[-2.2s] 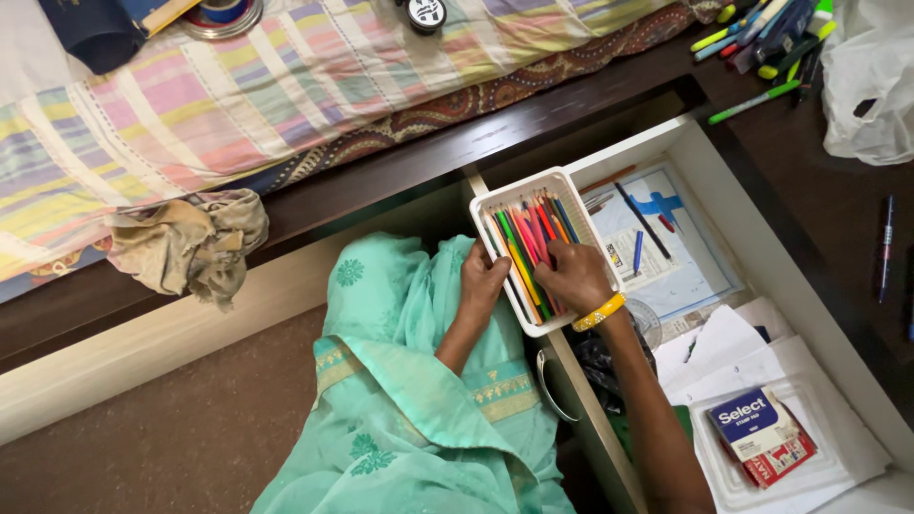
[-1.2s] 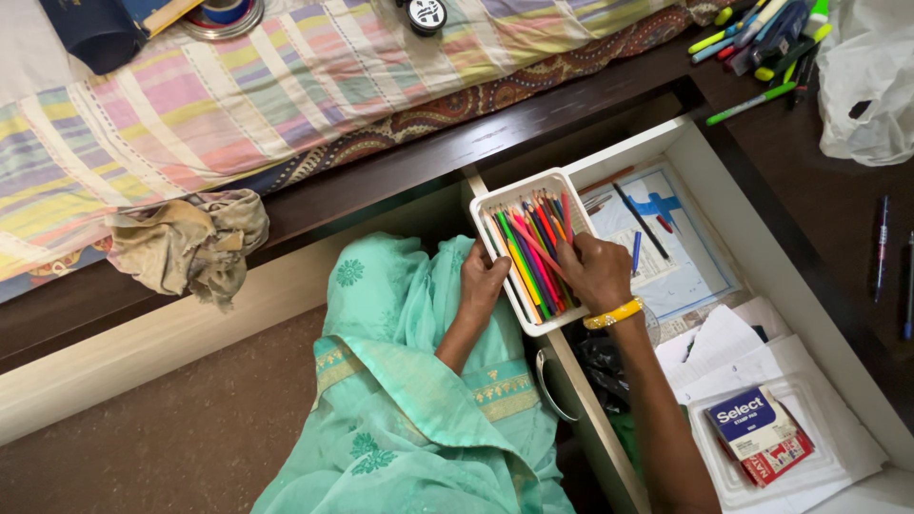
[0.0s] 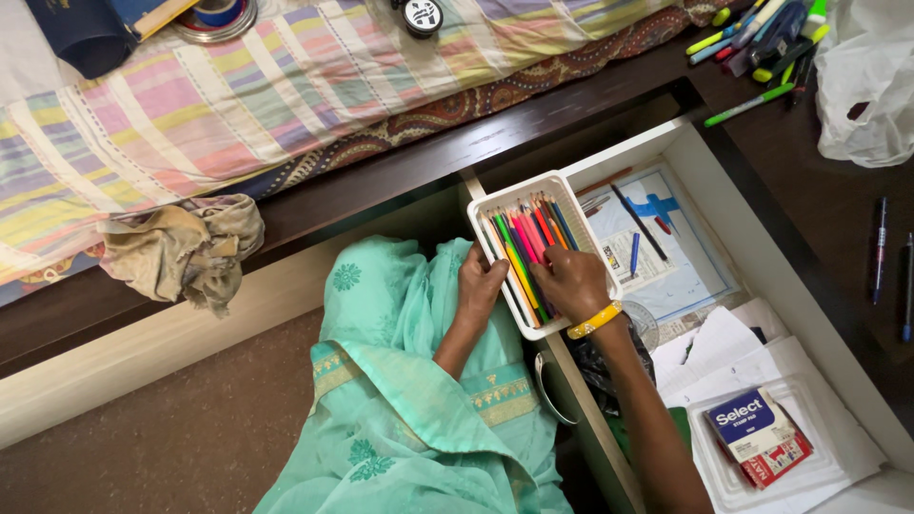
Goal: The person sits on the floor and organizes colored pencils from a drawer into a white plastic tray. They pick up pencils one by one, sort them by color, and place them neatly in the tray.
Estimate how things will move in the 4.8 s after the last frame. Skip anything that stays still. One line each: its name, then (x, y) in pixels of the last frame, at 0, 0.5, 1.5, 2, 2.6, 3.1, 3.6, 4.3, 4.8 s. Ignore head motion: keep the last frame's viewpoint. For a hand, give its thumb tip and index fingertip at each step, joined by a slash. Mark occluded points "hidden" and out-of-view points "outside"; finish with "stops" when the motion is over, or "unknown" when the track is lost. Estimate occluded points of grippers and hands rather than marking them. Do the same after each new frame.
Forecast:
short yellow pencil: hidden hidden (609, 265) (641, 243) (647, 258) (665, 249) (563, 242) (569, 250) (569, 250)
right hand: (534, 265)/(549, 269) (564, 248)/(577, 254) (606, 268)/(613, 276) (636, 249)/(642, 250) (635, 248)/(637, 253) (646, 253)/(647, 260) (561, 244)/(556, 245) (605, 229)/(611, 225) (653, 224)/(654, 225)

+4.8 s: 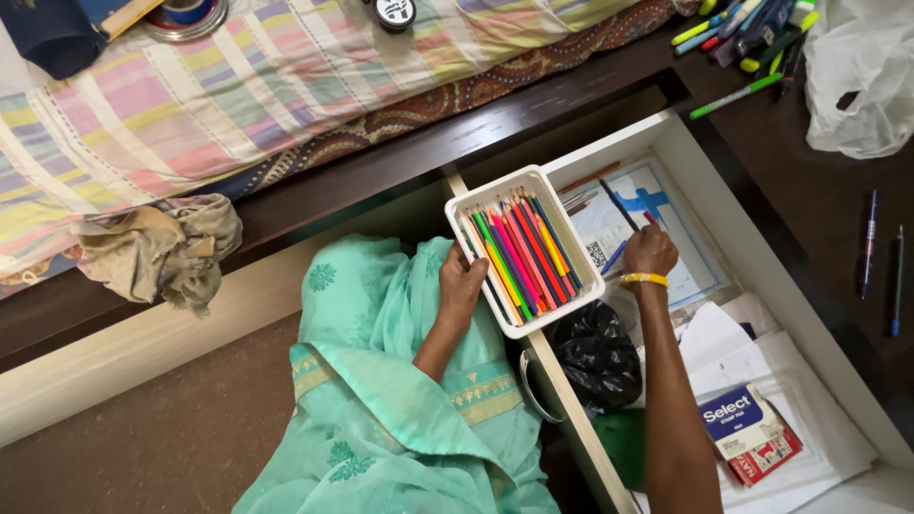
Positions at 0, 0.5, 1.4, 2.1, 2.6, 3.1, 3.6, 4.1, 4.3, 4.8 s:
long black pencil: (624, 213) (618, 203) (633, 195) (553, 226) (528, 236) (538, 253) stops
red pencil stub: (650, 217) (650, 217) (650, 217) (650, 217) (650, 217) (650, 217) (656, 208) (629, 212) (602, 238) (572, 281)
right hand: (641, 220)/(642, 221) (631, 203)/(634, 198) (637, 224)/(639, 220) (568, 265)/(567, 253) (541, 262)/(543, 258) (598, 234)/(596, 236) (648, 200)/(654, 211) (625, 217)/(623, 220) (603, 250)/(605, 242) (579, 279)/(583, 273)

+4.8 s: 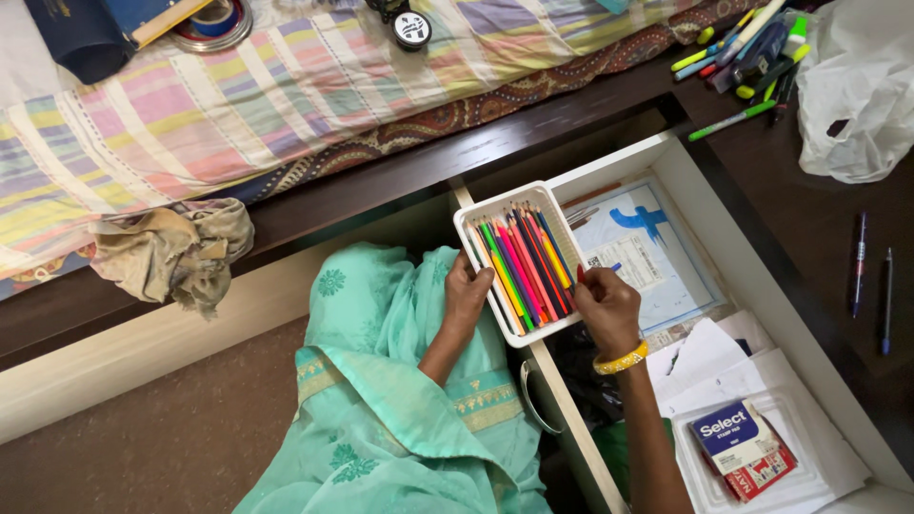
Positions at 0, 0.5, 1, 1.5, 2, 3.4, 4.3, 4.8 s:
white plastic tray of colored pencils: (526, 263) (526, 263) (498, 261) (458, 255) (455, 252) (529, 271) (469, 254) (475, 254)
red pencil stub: (576, 284) (522, 260) stops
dark brown pencil: hidden hidden (568, 219) (544, 241) (558, 240) (527, 255) (464, 261) (464, 261)
left hand: (489, 272)/(486, 250) (489, 272)/(484, 250) (462, 270)/(454, 243) (420, 271)/(414, 251) (419, 270)/(413, 250) (491, 273)/(487, 249) (432, 267)/(426, 248) (435, 266)/(431, 245)
right hand: (581, 287)/(585, 280) (604, 275)/(606, 275) (588, 260)/(585, 264) (556, 234)/(554, 229) (556, 252)/(553, 246) (529, 283)/(522, 264) (563, 230)/(560, 219) (548, 231)/(544, 234)

